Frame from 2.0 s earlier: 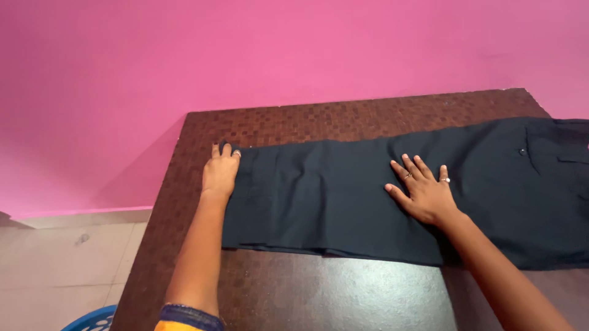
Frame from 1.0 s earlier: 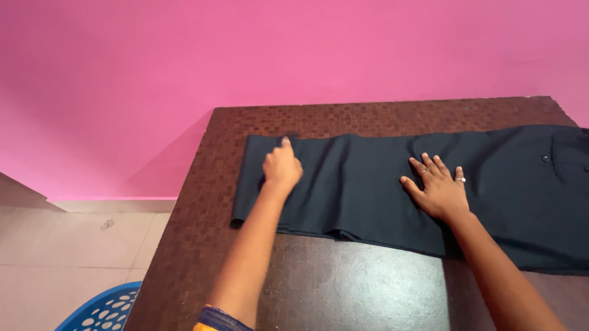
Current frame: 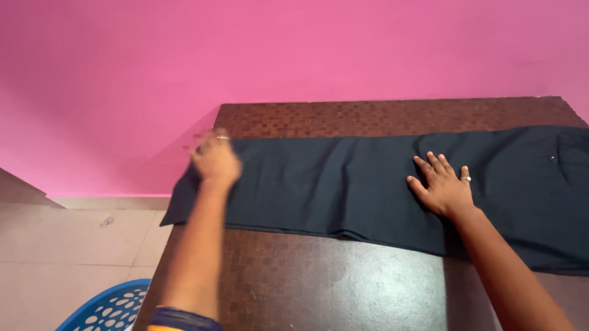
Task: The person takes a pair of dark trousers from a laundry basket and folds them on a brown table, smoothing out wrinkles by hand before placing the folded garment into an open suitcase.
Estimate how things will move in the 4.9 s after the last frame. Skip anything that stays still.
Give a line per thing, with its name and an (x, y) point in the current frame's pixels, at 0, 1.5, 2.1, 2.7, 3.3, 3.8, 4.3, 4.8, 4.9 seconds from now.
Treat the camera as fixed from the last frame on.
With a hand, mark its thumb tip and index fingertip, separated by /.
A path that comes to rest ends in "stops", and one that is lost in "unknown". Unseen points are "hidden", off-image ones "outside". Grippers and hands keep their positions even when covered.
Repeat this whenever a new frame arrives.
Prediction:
dark trousers: (391, 191) (384, 185) (385, 184) (383, 183) (393, 181) (398, 177) (397, 177) (393, 179) (394, 181)
left hand: (233, 156)/(218, 127) (161, 171)/(159, 165) (155, 183)/(153, 174) (294, 164)/(282, 147) (345, 157)/(332, 137) (377, 170)/(361, 149) (376, 171)/(361, 149) (372, 174)/(363, 149) (373, 175)/(364, 150)
right hand: (409, 180)/(418, 157) (427, 175)/(437, 151) (430, 173)/(440, 148) (450, 170)/(459, 147) (422, 172)/(435, 152) (576, 188)/outside (587, 189)/outside (439, 168)/(449, 145) (451, 166)/(467, 145)

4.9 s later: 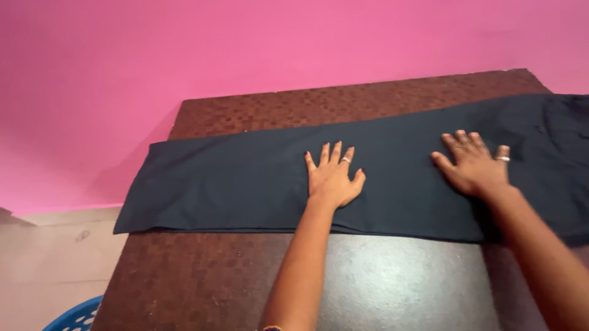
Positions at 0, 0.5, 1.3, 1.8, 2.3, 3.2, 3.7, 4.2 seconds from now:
dark trousers: (382, 177) (381, 180) (383, 177) (384, 178) (382, 180) (362, 181) (354, 182) (352, 181)
left hand: (360, 172)/(349, 147) (363, 174)/(352, 148) (358, 166)/(348, 144) (286, 151)/(275, 134) (228, 152)/(207, 139) (232, 170)/(211, 155) (278, 170)/(257, 149) (320, 177)/(301, 156)
right hand: (437, 157)/(451, 135) (371, 150)/(368, 129) (362, 150)/(365, 137) (367, 156)/(370, 139) (367, 158)/(370, 141) (366, 156)/(369, 139) (362, 158)/(365, 140) (359, 157)/(361, 145)

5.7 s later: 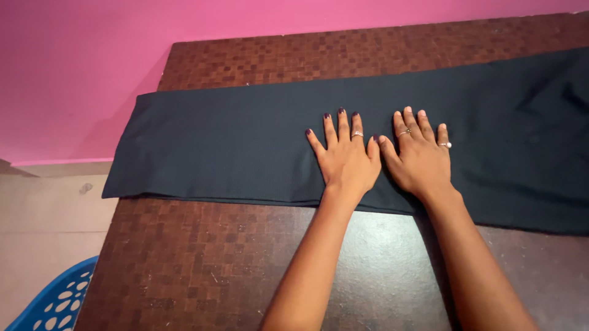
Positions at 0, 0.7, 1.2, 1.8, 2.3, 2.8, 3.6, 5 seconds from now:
dark trousers: (387, 143) (386, 145) (390, 145) (397, 141) (393, 137) (394, 139) (381, 139) (362, 140)
left hand: (373, 140)/(354, 115) (374, 140)/(355, 115) (375, 140)/(355, 114) (374, 137)/(354, 111) (368, 133)/(349, 109) (368, 137)/(351, 112) (271, 134)/(251, 111) (129, 154)/(122, 167)
right hand: (382, 140)/(400, 113) (383, 142)/(391, 117) (383, 141)/(392, 115) (477, 143)/(503, 114) (588, 143)/outside (378, 144)/(379, 117) (379, 144)/(378, 117) (344, 141)/(369, 115)

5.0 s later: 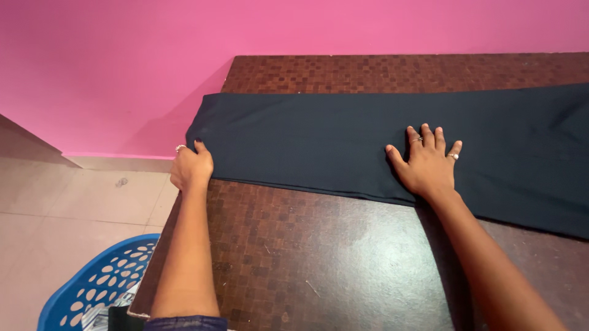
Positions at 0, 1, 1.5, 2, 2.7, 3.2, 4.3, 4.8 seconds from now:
dark trousers: (405, 149) (446, 155) (456, 153) (439, 149) (450, 151) (503, 135) (535, 148) (447, 138)
left hand: (197, 143)/(188, 155) (371, 152)/(388, 132) (374, 152)/(385, 130) (377, 146)/(385, 136) (390, 150)/(384, 133) (369, 131)/(353, 112) (383, 128)/(370, 110) (296, 131)/(282, 109)
right hand: (388, 148)/(413, 127) (389, 150)/(413, 128) (391, 148)/(392, 137) (373, 113)/(380, 131) (384, 114)/(398, 102) (544, 87)/(565, 46) outside (485, 129)/(489, 122)

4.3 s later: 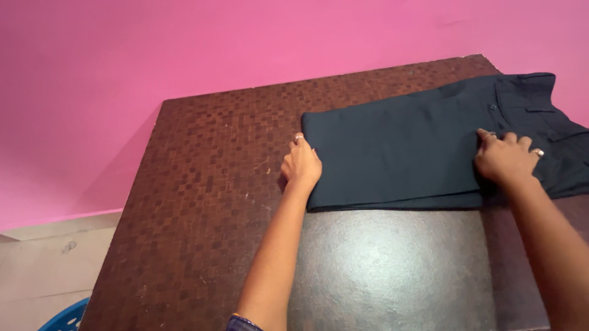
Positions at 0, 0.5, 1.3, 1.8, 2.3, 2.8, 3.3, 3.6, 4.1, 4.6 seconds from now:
dark trousers: (437, 150) (368, 151) (371, 152) (368, 155) (363, 157) (363, 157) (363, 155) (359, 154) stops
left hand: (314, 151)/(301, 136) (235, 165)/(218, 146) (259, 159)/(248, 143) (309, 153)/(299, 136) (273, 147)/(253, 132) (270, 146)/(248, 132) (265, 148)/(247, 134) (273, 148)/(273, 134) (312, 158)/(298, 140) (258, 155)/(240, 142)
right hand: (482, 146)/(481, 133) (396, 140)/(398, 134) (406, 139)/(403, 130) (322, 149)/(324, 131) (364, 132)/(377, 113) (360, 134)/(361, 130) (345, 159)/(358, 134) (349, 152)/(365, 130) stops

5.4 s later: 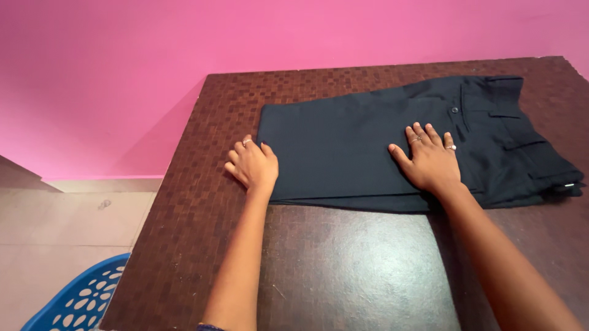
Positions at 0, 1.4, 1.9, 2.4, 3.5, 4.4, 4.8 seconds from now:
dark trousers: (405, 149) (394, 154) (391, 155) (392, 160) (395, 164) stops
left hand: (263, 144)/(249, 138) (311, 136)/(287, 113) (371, 149)/(350, 128) (363, 141)/(356, 137) (368, 146)/(355, 125) (342, 136)/(323, 116) (298, 130)/(276, 114)
right hand: (392, 148)/(412, 126) (384, 155)/(398, 133) (380, 155)/(395, 137) (377, 145)/(390, 135) (381, 140)/(388, 118) (373, 133)/(391, 117) (374, 133)/(391, 116)

